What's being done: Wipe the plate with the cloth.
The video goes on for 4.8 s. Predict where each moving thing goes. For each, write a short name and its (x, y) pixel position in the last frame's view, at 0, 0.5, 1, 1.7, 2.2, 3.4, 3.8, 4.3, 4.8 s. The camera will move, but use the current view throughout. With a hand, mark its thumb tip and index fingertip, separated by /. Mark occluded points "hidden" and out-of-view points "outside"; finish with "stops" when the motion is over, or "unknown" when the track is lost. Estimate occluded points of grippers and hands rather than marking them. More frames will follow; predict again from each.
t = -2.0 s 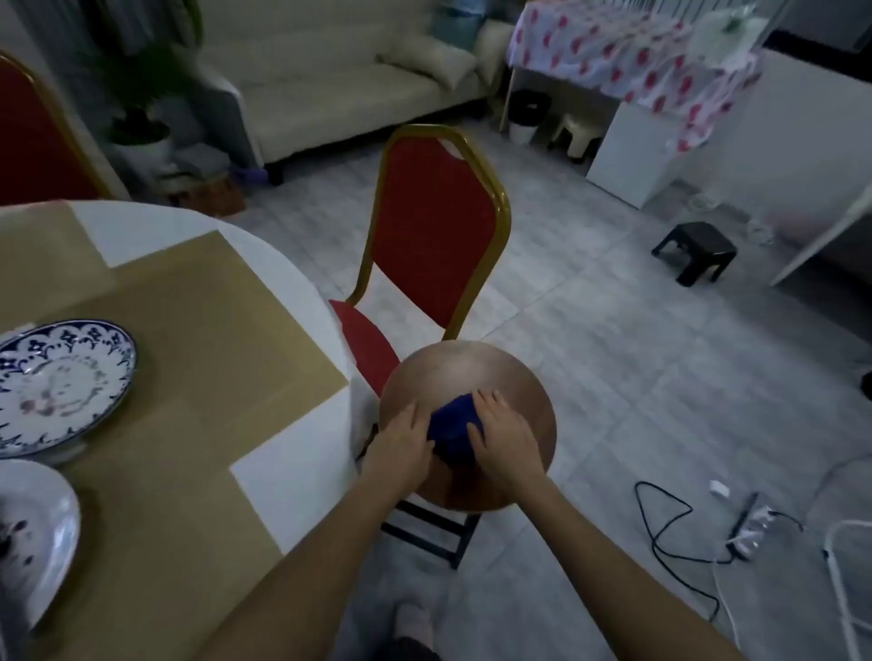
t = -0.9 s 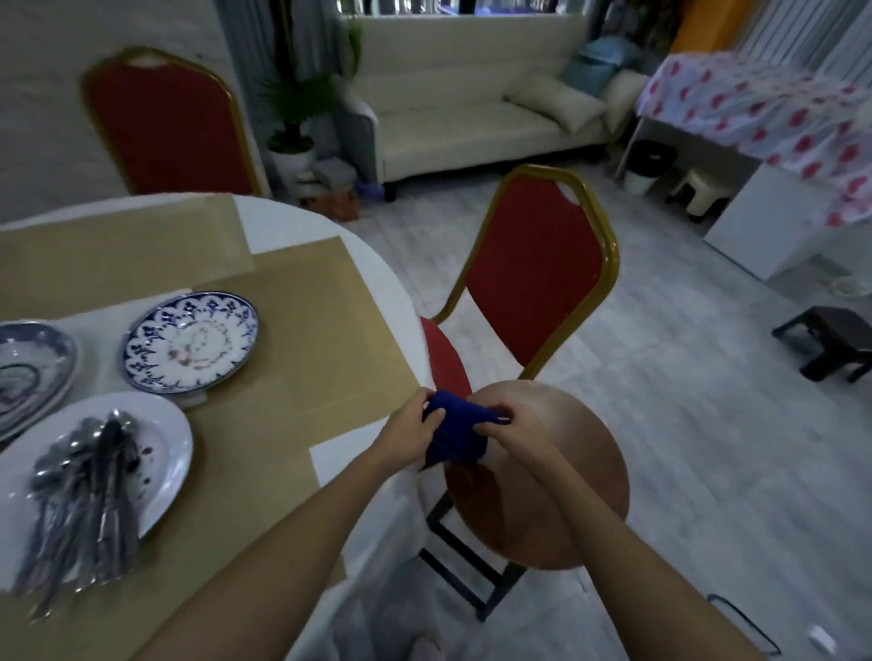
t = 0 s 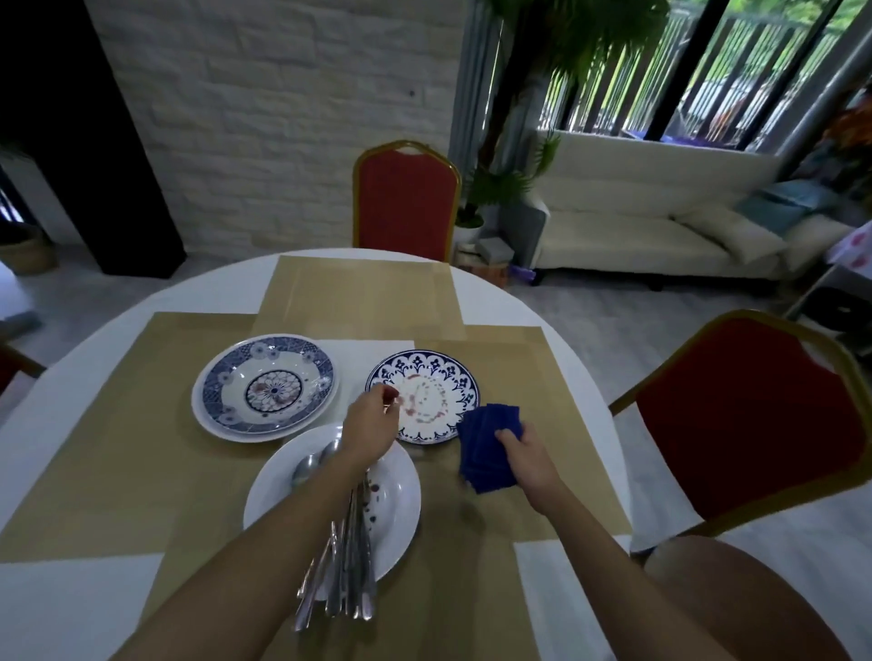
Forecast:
dark blue cloth: (488, 446) (476, 395) (475, 387) (504, 353) (428, 375) (460, 408) (481, 333) (471, 419) (539, 366)
white plate with navy ornamental border: (424, 395) (422, 396) (428, 385) (441, 393) (444, 369) (472, 367) (500, 385) (477, 353) (497, 376)
left hand: (395, 402)/(394, 394) (387, 401)/(377, 370) (384, 389)/(380, 344) (385, 398)/(390, 347) (380, 359)/(381, 315) (403, 352)/(407, 310) (435, 352)/(447, 310) (416, 338)/(426, 291) (433, 346)/(442, 305)
right hand: (499, 432)/(495, 429) (484, 374)/(483, 376) (480, 367)/(478, 368) (508, 333)/(508, 334) (431, 396)/(407, 359) (482, 431)/(450, 399) (481, 366)/(465, 319) (464, 447)/(464, 409) (553, 378)/(532, 355)

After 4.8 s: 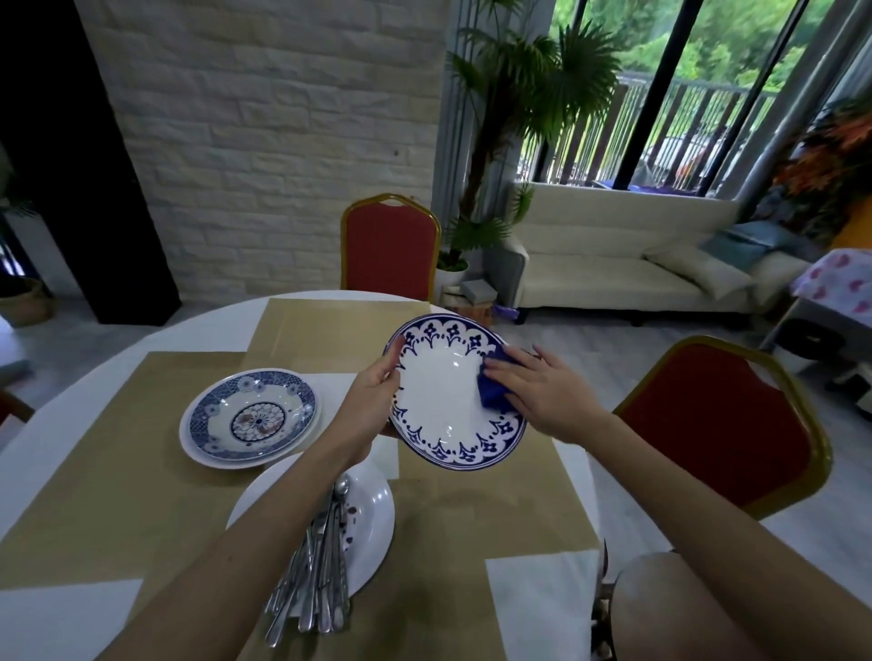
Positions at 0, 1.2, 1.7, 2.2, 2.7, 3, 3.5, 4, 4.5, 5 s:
dark blue cloth: (496, 384) (591, 299) (523, 405) (512, 314) (536, 406) (501, 440) (551, 468) (550, 539) (558, 534) (433, 497)
white plate with navy ornamental border: (454, 391) (508, 361) (483, 354) (491, 390) (500, 375) (496, 370) (482, 428) (484, 487) (487, 495) (487, 498)
left hand: (396, 366)/(404, 330) (429, 337)/(459, 331) (431, 325)/(455, 314) (466, 349)/(494, 353) (467, 339)/(493, 332) (489, 359)/(503, 354) (499, 463)/(500, 446) (461, 544)/(482, 534) (471, 542)/(497, 523) (273, 542)/(277, 517)
right hand: (507, 394)/(491, 375) (573, 301)/(565, 293) (502, 425)/(529, 386) (517, 316)/(506, 294) (540, 355)/(520, 365) (491, 411)/(467, 412) (528, 444)/(523, 446) (527, 521)/(532, 514) (543, 521)/(555, 507) (428, 479)/(417, 482)

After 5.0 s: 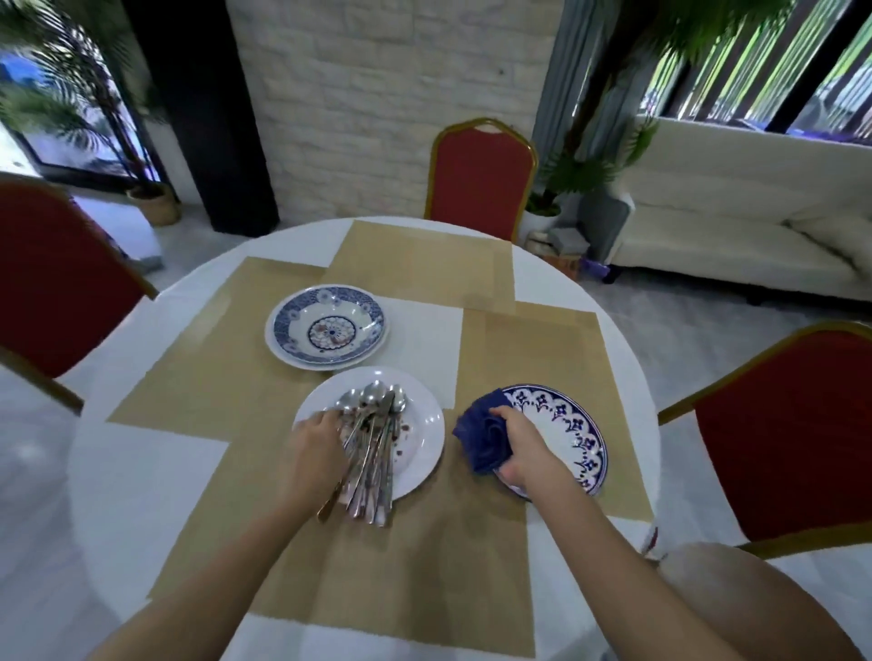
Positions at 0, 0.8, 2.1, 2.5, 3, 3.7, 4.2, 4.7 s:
dark blue cloth: (484, 432) (401, 391) (395, 315) (390, 322) (457, 292) (433, 328) (463, 285) (433, 327)
blue-rimmed plate with center medallion: (327, 326) (327, 326) (326, 309) (378, 283) (421, 295) (427, 296) (435, 318) (410, 304)
left hand: (332, 438)/(338, 418) (298, 397)/(306, 395) (298, 327)/(283, 311) (322, 273)/(336, 265) (359, 279)/(375, 262) (364, 282)/(383, 266) (371, 295)/(388, 277) (342, 284)/(366, 271)
right hand: (481, 414)/(470, 415) (395, 371)/(396, 367) (389, 297)/(388, 290) (388, 338)/(385, 299) (451, 307)/(461, 284) (427, 332)/(436, 301) (467, 302)/(466, 279) (443, 334)/(421, 302)

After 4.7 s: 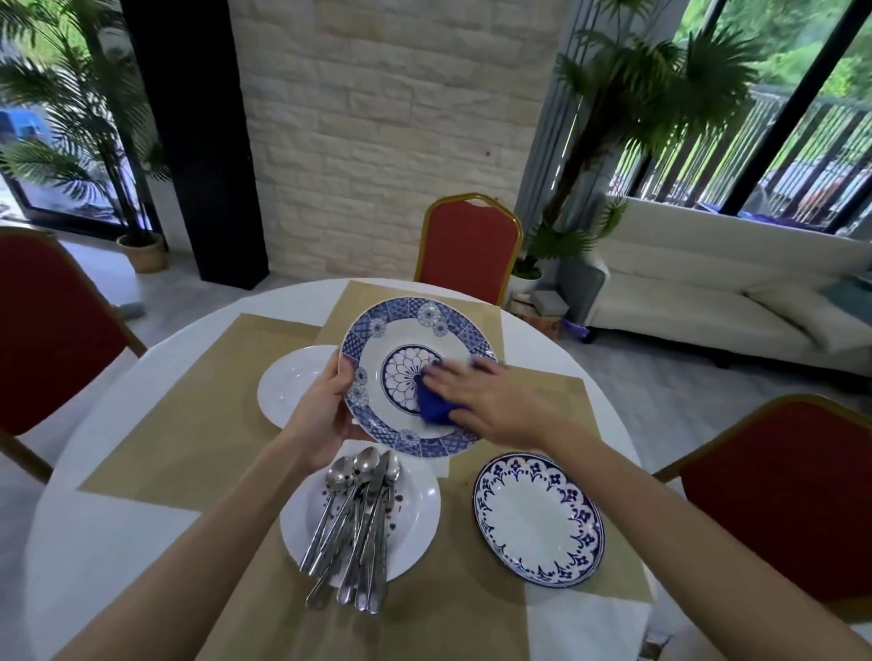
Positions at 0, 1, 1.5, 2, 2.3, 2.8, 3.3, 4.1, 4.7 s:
dark blue cloth: (437, 398) (571, 347) (570, 368) (457, 370) (500, 333) (493, 369) (470, 330) (514, 427) (530, 428)
blue-rimmed plate with center medallion: (416, 376) (479, 381) (477, 369) (451, 388) (472, 406) (463, 405) (461, 411) (475, 411) (464, 405)
left hand: (352, 355)/(375, 343) (411, 336)/(406, 339) (415, 344)/(423, 333) (423, 360)/(444, 349) (430, 367)/(449, 356) (429, 369)/(448, 361) (427, 367)/(443, 354) (439, 414)/(473, 390) (421, 402)/(405, 386)
right hand: (447, 406)/(426, 373) (528, 366)/(523, 352) (548, 356)/(552, 354) (445, 380)/(445, 348) (504, 325)/(492, 327) (494, 378)/(502, 350) (479, 332)/(476, 309) (524, 370)/(492, 413) (503, 415)/(504, 418)

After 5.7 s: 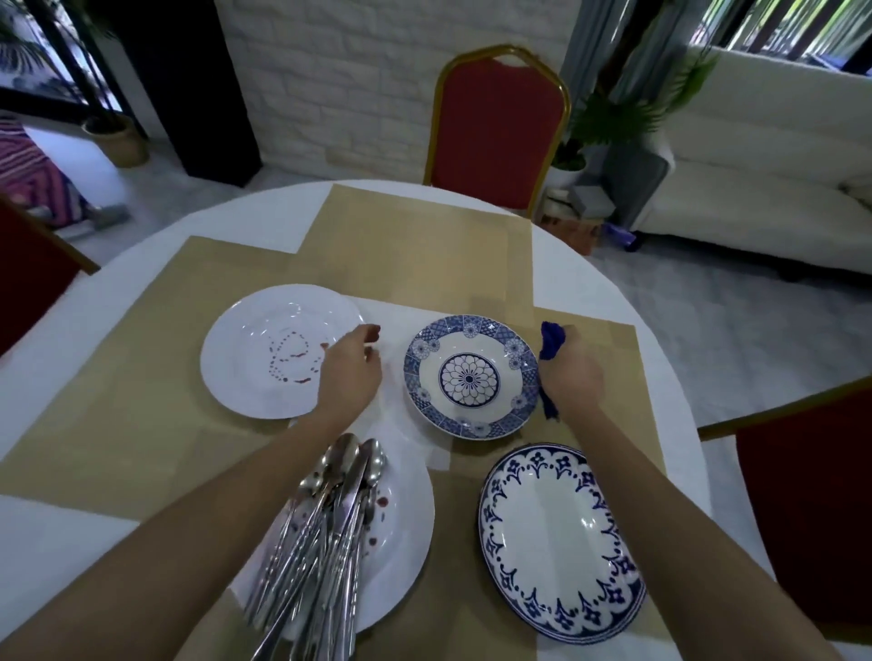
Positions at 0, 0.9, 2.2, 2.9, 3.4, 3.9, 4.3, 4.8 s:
dark blue cloth: (549, 361) (357, 352) (417, 400) (507, 304) (519, 352) (515, 271) (398, 434) (572, 315)
plain white plate: (281, 350) (280, 337) (409, 357) (459, 384) (431, 371) (458, 374) (419, 309) (475, 426)
left hand: (367, 349)/(373, 326) (218, 370)/(202, 333) (289, 377)/(290, 292) (337, 397)/(343, 306) (305, 388)/(308, 294) (337, 393)/(340, 295) (320, 364)/(293, 266) (334, 404)/(363, 327)
right hand: (547, 354)/(553, 336) (345, 332)/(358, 329) (434, 435)/(396, 371) (521, 350)/(494, 293) (547, 381)/(505, 334) (529, 300)/(537, 231) (408, 458)/(403, 380) (573, 315)/(565, 277)

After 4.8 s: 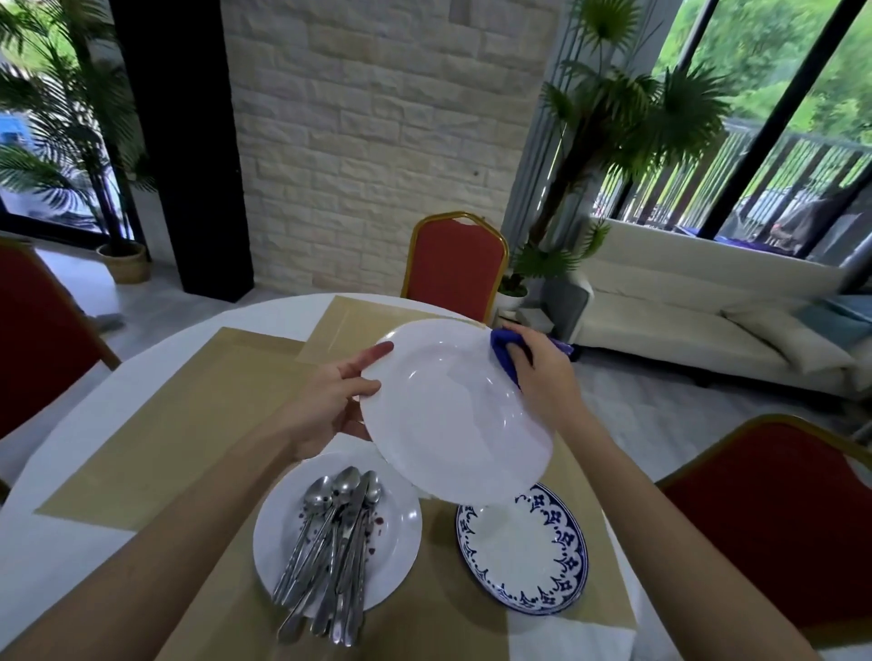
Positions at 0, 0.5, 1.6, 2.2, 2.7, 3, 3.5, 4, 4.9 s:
dark blue cloth: (508, 350) (515, 380) (443, 403) (522, 356) (528, 362) (439, 369) (444, 320) (440, 365) (486, 411)
plain white plate: (456, 410) (431, 384) (422, 385) (444, 408) (451, 363) (451, 375) (451, 402) (433, 373) (435, 397)
left hand: (380, 384)/(397, 344) (393, 385)/(382, 350) (373, 343)/(382, 326) (355, 368)/(348, 374) (388, 351)/(402, 335) (399, 356)/(420, 344) (401, 366)/(419, 354) (379, 362)/(394, 346) (381, 437)/(413, 413)
right hand: (508, 348)/(503, 330) (493, 377)/(506, 360) (451, 405)/(443, 368) (489, 390)/(493, 347) (518, 364)/(527, 344) (434, 385)/(431, 346) (447, 323)/(439, 297) (438, 377)/(443, 346) (501, 349)/(461, 388)

